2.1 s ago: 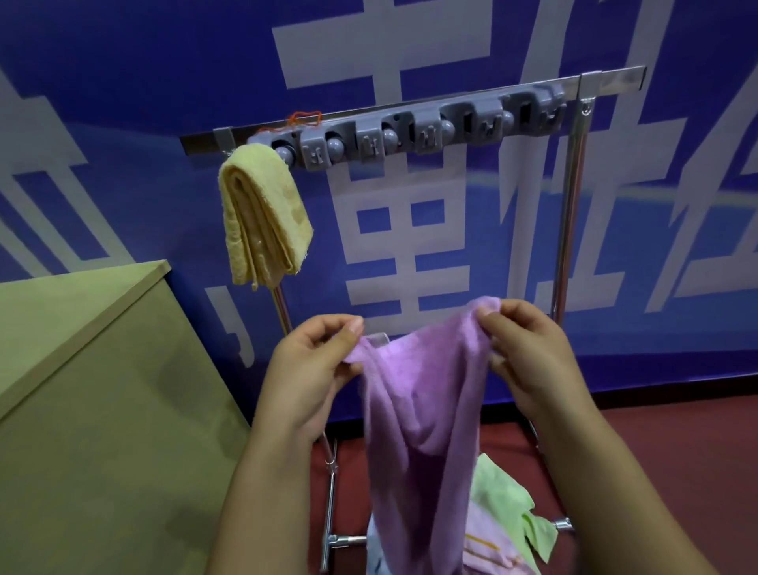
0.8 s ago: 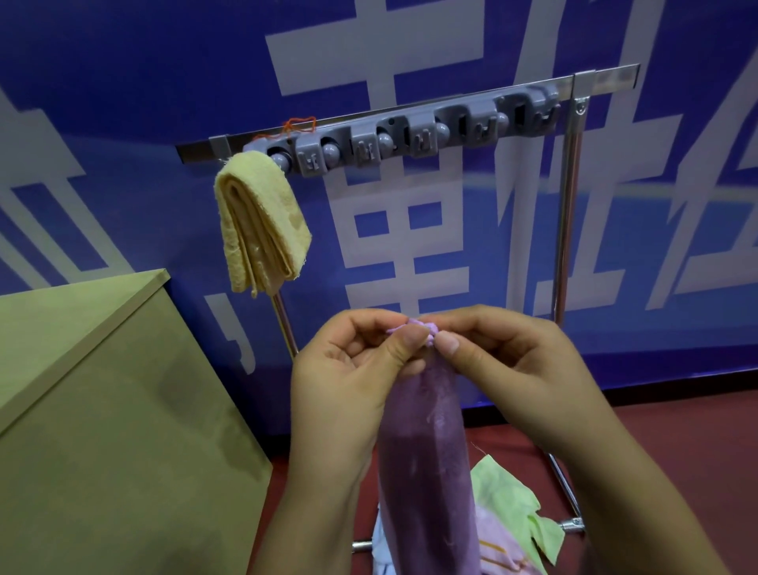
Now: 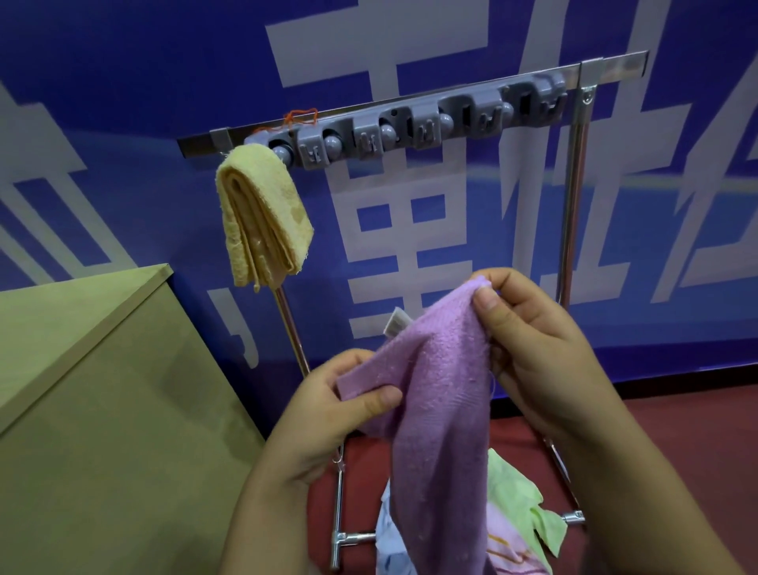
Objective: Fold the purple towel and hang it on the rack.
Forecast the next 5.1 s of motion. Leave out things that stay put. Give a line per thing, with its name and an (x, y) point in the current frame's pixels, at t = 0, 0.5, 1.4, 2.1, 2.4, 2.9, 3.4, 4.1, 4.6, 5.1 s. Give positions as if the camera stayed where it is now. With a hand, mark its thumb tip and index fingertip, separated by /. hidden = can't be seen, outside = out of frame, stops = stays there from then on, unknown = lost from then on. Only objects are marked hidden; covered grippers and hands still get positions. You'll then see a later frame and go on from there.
purple towel: (438, 439) (430, 395) (444, 451) (433, 460) (437, 448) (436, 476) (435, 475) (438, 460) (436, 482) (426, 480)
left hand: (415, 412)/(402, 374) (352, 293)/(341, 274) (309, 316)/(308, 307) (388, 327)/(385, 342) (418, 332)/(423, 338) (413, 352)/(430, 334) (406, 324)/(402, 330) (405, 353)/(395, 340) (422, 384)/(423, 365) (408, 366)/(403, 337)
right hand: (480, 292)/(461, 299) (512, 222)/(507, 220) (564, 269)/(530, 275) (453, 301)/(453, 308) (429, 328)/(428, 318) (423, 350)/(421, 312) (449, 352)/(436, 325) (453, 355)/(436, 312) (449, 367)/(433, 328) (448, 357)/(445, 341)

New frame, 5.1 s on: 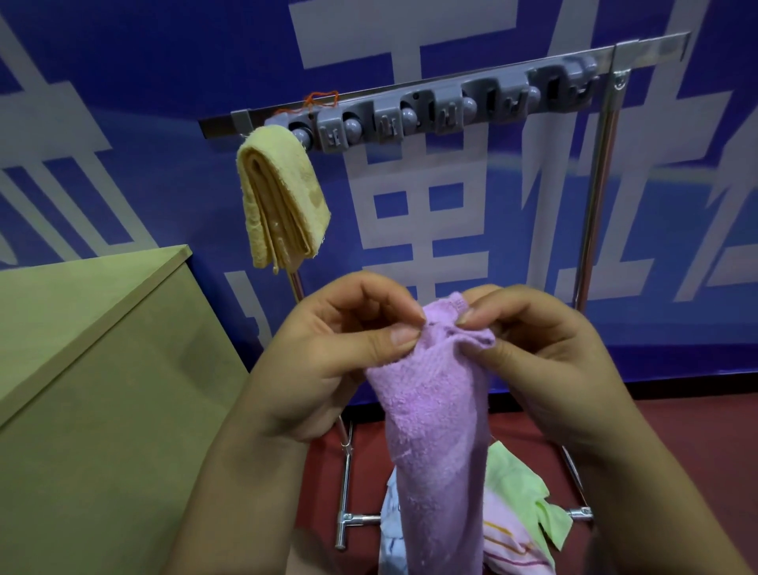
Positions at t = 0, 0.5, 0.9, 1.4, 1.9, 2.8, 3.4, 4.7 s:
purple towel: (438, 456) (447, 448) (456, 446) (426, 450) (389, 441) (432, 454) (413, 440) (418, 419)
left hand: (424, 345)/(420, 317) (442, 307)/(427, 286) (420, 316)/(428, 309) (358, 292)/(374, 277) (392, 323)/(373, 259) (376, 350)/(444, 294) (372, 324)/(425, 296) (391, 244)/(385, 225)
right hand: (465, 339)/(463, 322) (440, 328)/(441, 287) (446, 316)/(442, 299) (437, 421)/(441, 413) (417, 379)/(429, 385) (451, 327)/(438, 309) (457, 324)/(456, 305) (452, 244)/(470, 220)

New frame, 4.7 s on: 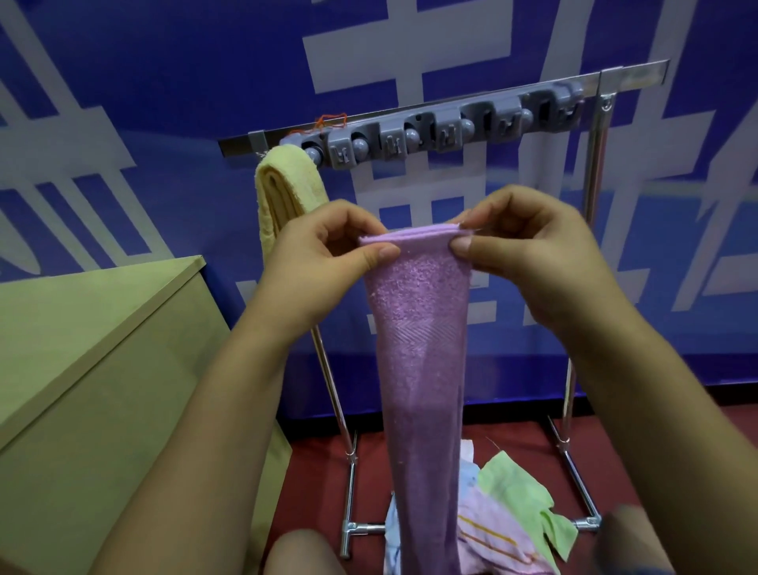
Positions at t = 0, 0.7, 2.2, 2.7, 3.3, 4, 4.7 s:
purple towel: (420, 403) (439, 392) (446, 376) (422, 376) (407, 348) (397, 377) (441, 445)
left hand: (396, 249)/(391, 232) (455, 258)/(439, 238) (432, 214)/(441, 207) (414, 201)/(416, 195) (397, 185)/(399, 181) (364, 178)/(361, 174) (371, 293)/(362, 300)
right hand: (450, 249)/(464, 227) (432, 253)/(457, 213) (452, 372)/(469, 338) (464, 390)/(440, 370) (419, 380)/(424, 385) (429, 407)/(424, 399) (471, 431)/(459, 400)

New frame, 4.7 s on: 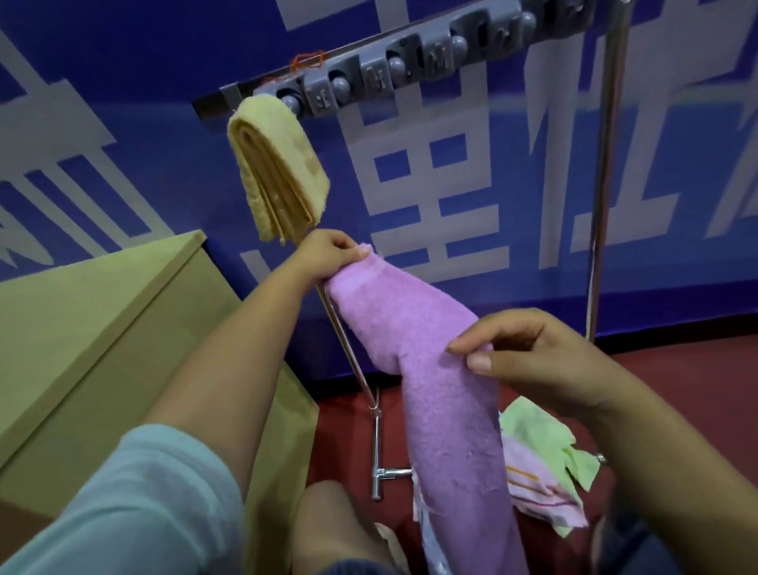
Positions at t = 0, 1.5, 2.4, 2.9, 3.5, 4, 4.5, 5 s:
purple towel: (448, 397) (425, 389) (424, 368) (423, 334) (425, 345) (413, 331) (420, 341) (428, 336)
left hand: (369, 249)/(362, 258) (361, 291)/(368, 266) (381, 237)/(373, 193) (385, 247)/(351, 181) (372, 243)/(347, 197) (362, 218)/(331, 194) (388, 230)/(343, 206) (410, 204)/(371, 176)
right hand: (468, 383)/(454, 352) (431, 297)/(420, 270) (449, 269)/(443, 199) (443, 245)/(451, 156) (406, 255)/(401, 169) (415, 250)/(405, 181) (425, 220)/(431, 160) (451, 199)/(443, 154)

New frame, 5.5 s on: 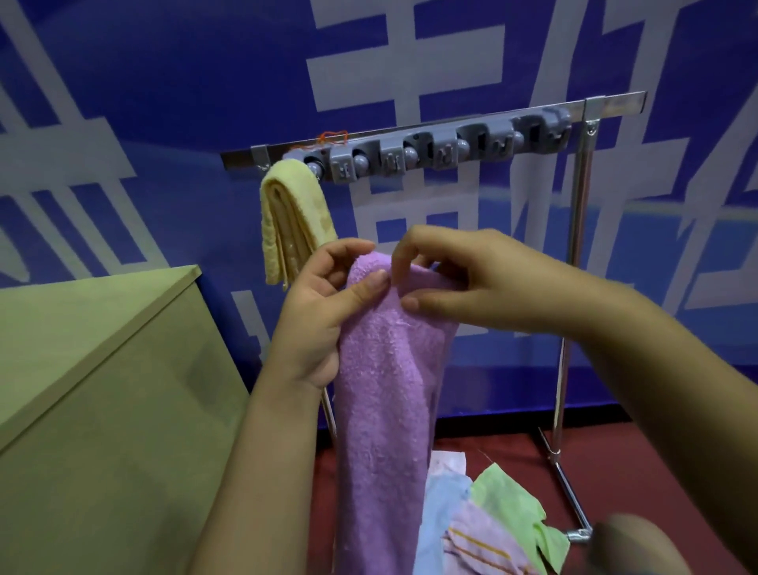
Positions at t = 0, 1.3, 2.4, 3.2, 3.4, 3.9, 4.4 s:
purple towel: (388, 403) (363, 232) (327, 152) (341, 177) (340, 186) (344, 194) (339, 216)
left hand: (390, 273)/(376, 245) (364, 245)/(360, 234) (325, 182)/(318, 147) (315, 172)/(345, 156) (311, 174)/(341, 160) (311, 168)/(342, 159) (328, 165)/(351, 158)
right hand: (401, 301)/(390, 280) (371, 106)/(370, 82) (338, 45)/(340, 32) (452, 152)/(450, 136) (438, 204)/(431, 194) (409, 225)/(412, 212) (372, 277)/(372, 264)

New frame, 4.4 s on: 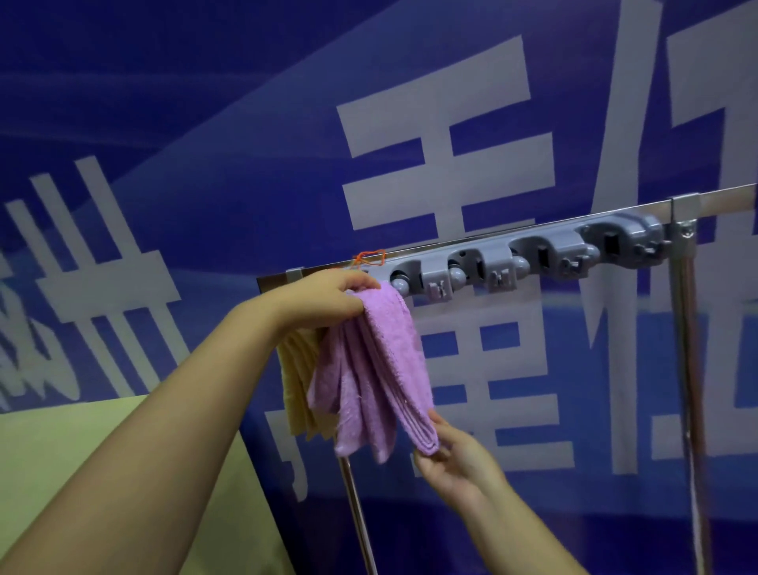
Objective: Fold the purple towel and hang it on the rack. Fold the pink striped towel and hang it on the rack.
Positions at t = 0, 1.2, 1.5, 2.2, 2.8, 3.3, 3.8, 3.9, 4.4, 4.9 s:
left hand: (360, 300)/(387, 287) (360, 399)/(362, 387) (385, 448)/(392, 429) outside outside outside outside outside (550, 563)/outside outside
right hand: (417, 429)/(418, 412) (392, 359)/(381, 343) (393, 391)/(383, 381) outside outside outside outside outside (618, 561)/(600, 526) outside

